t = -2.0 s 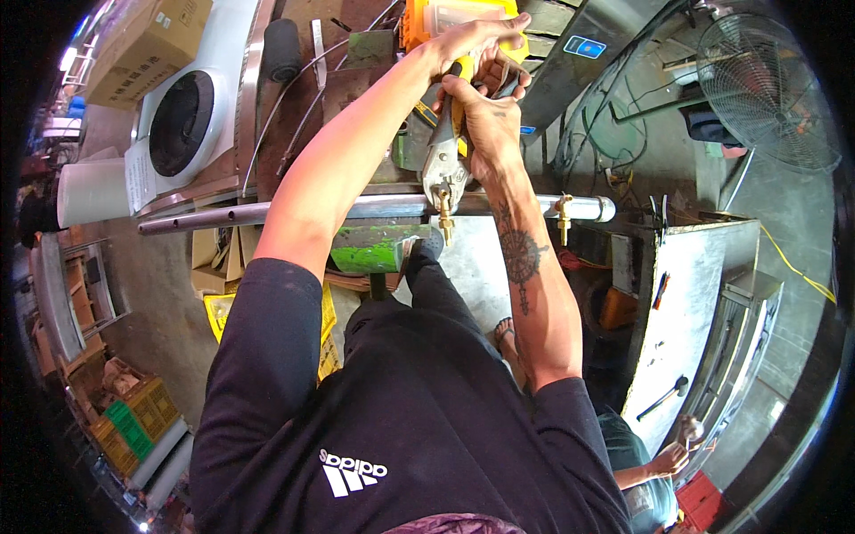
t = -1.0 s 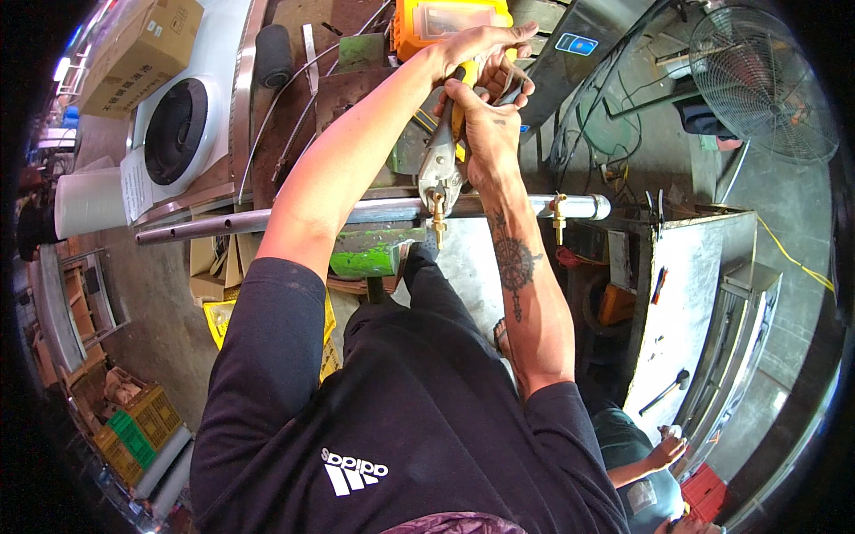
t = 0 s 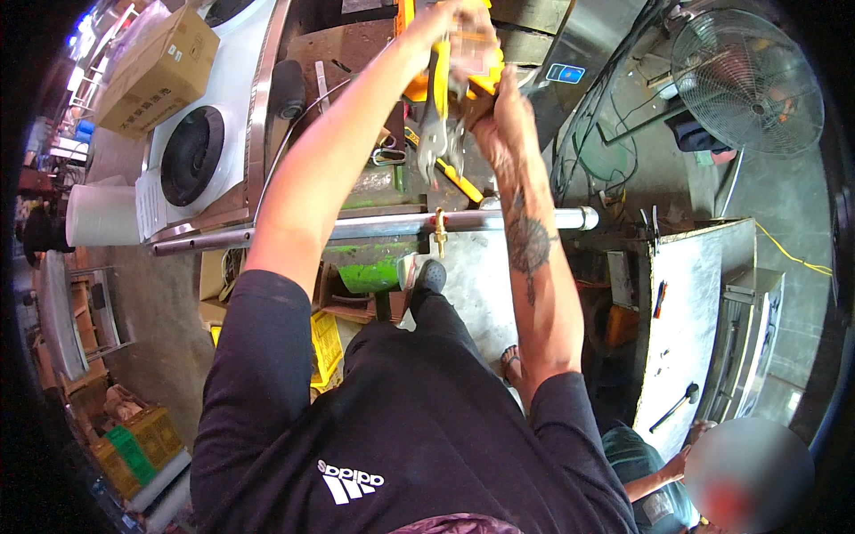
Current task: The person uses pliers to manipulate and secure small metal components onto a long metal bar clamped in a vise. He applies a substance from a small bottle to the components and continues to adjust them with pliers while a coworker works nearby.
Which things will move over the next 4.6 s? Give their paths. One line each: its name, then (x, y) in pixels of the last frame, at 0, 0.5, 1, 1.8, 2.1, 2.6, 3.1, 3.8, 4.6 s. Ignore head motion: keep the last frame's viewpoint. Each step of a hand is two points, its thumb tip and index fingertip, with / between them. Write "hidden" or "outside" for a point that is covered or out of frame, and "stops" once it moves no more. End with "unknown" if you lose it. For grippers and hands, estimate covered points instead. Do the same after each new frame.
yellow-handled locking pliers: (438, 109) (420, 87) (263, 394) (315, 414) (301, 413) (328, 455) (367, 462) (588, 385) (691, 265)
left hand: outside/(453, 13) outside (204, 322)/(213, 297) (319, 360)/(329, 360) (302, 367)/(312, 366) (323, 409)/(331, 414) (363, 412)/(373, 413) (543, 352)/(533, 357) (673, 264)/(657, 255)
right hand: (495, 63)/(465, 62) outside (296, 354)/(288, 324) (432, 414)/(426, 392) (427, 417)/(422, 399) (403, 408)/(405, 378) (414, 417)/(416, 394) (565, 385)/(583, 364) (654, 340)/(659, 340)

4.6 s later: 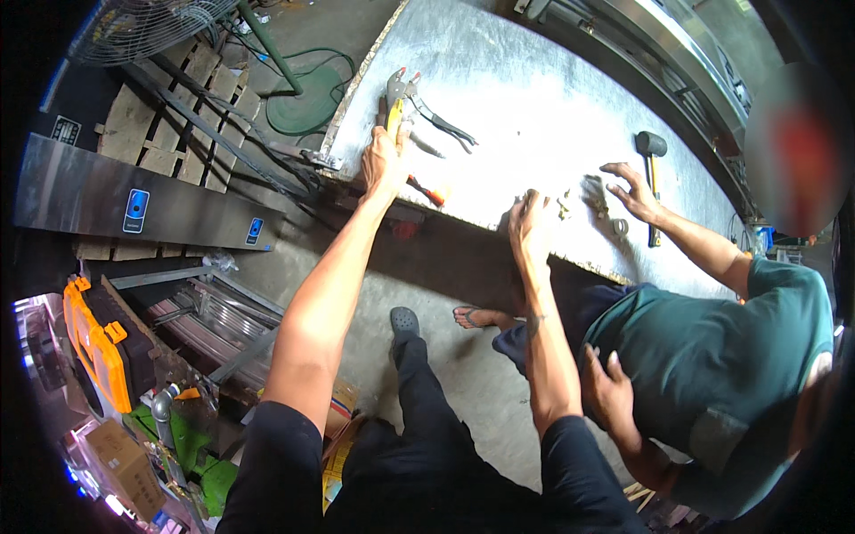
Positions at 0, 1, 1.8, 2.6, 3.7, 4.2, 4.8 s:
yellow-handled locking pliers: (402, 107) (284, 286) (149, 451) stops
left hand: (407, 125)/(386, 142) (327, 293)/(310, 294) (362, 473)/(364, 468) (378, 471)/(376, 468) (178, 513)/(179, 505) stops
right hand: (523, 206)/(530, 196) (462, 347)/(460, 344) (418, 460)/(421, 456) (418, 451)/(423, 444) (386, 459)/(389, 453) (389, 463)/(394, 455) (395, 460)/(399, 453)

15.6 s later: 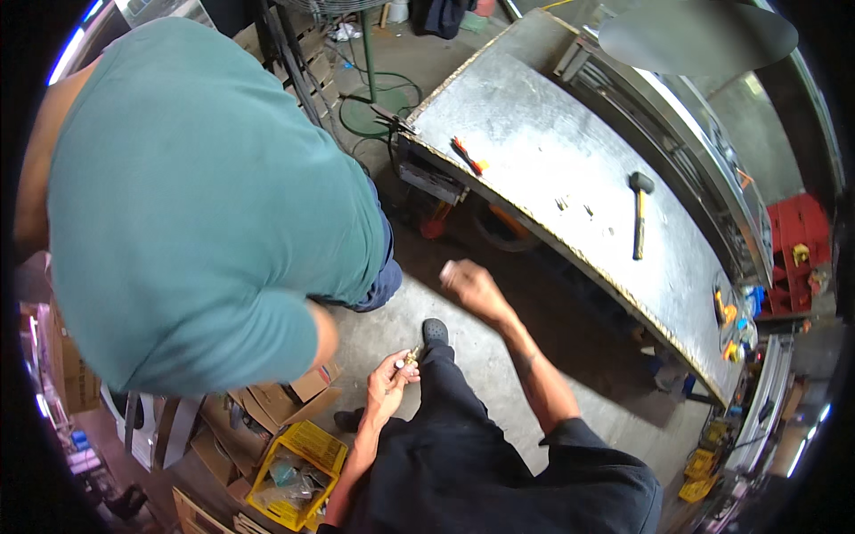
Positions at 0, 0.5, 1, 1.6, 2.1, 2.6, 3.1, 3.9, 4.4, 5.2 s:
red and white sealant tube: (466, 155) (474, 149) (353, 386) (248, 479) (246, 486) (252, 480) (249, 483) stops
small brass valve: (409, 362) (409, 348) (300, 388) (238, 459) (241, 459) (236, 459) (226, 464) (231, 468) stops
left hand: (410, 367)/(408, 351) (415, 353)/(405, 338) (308, 401)/(298, 379) (218, 454)/(227, 445) (233, 463)/(237, 455) (237, 465)/(234, 457) (226, 470)/(221, 451) (234, 475)/(224, 461) stops
right hand: (449, 268)/(450, 273) (482, 153)/(487, 150) (359, 374)/(357, 366) (248, 462)/(256, 454) (247, 470)/(255, 463) (251, 468)/(258, 455) (250, 473)/(257, 459) (247, 480)/(251, 466) (250, 476)/(257, 467) (248, 475)/(259, 467)

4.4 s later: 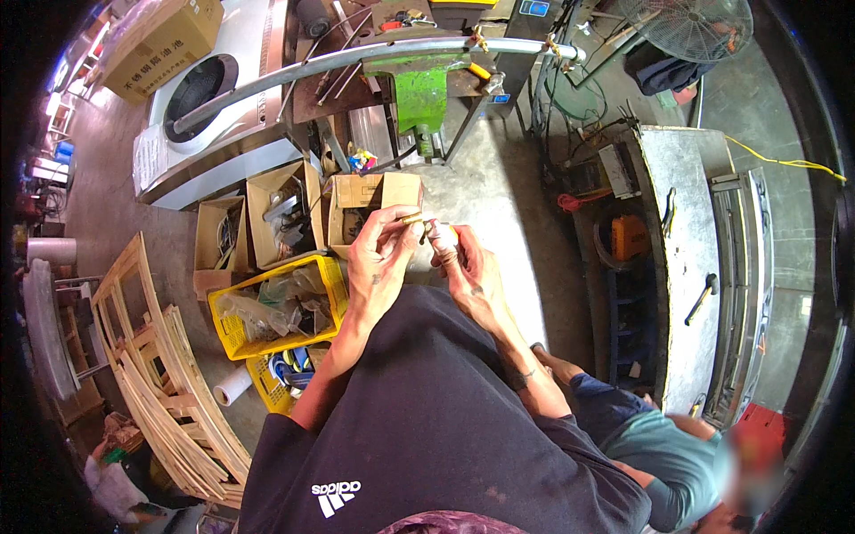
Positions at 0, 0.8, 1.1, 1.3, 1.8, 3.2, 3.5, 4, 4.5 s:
red and white sealant tube: (444, 242) (443, 241) (441, 242) (440, 242) (439, 244) (632, 211) (658, 177) stops
small brass valve: (417, 223) (418, 222) (417, 222) (416, 222) (414, 223) (505, 209) (558, 188) (568, 162) (491, 163)
left hand: (416, 230)/(413, 210) (417, 230)/(414, 210) (417, 230)/(412, 211) (416, 230)/(411, 211) (413, 231)/(410, 211) (500, 196)/(502, 188) (555, 176)/(552, 169) (567, 157)/(559, 149) (485, 160)/(477, 149)
right hand: (439, 241)/(441, 238) (438, 237)/(439, 241) (437, 238)/(439, 243) (436, 239)/(439, 245) (433, 239)/(437, 247) (619, 216)/(625, 216) (652, 184)/(660, 181) (596, 161)/(594, 153) (529, 176)/(511, 142)

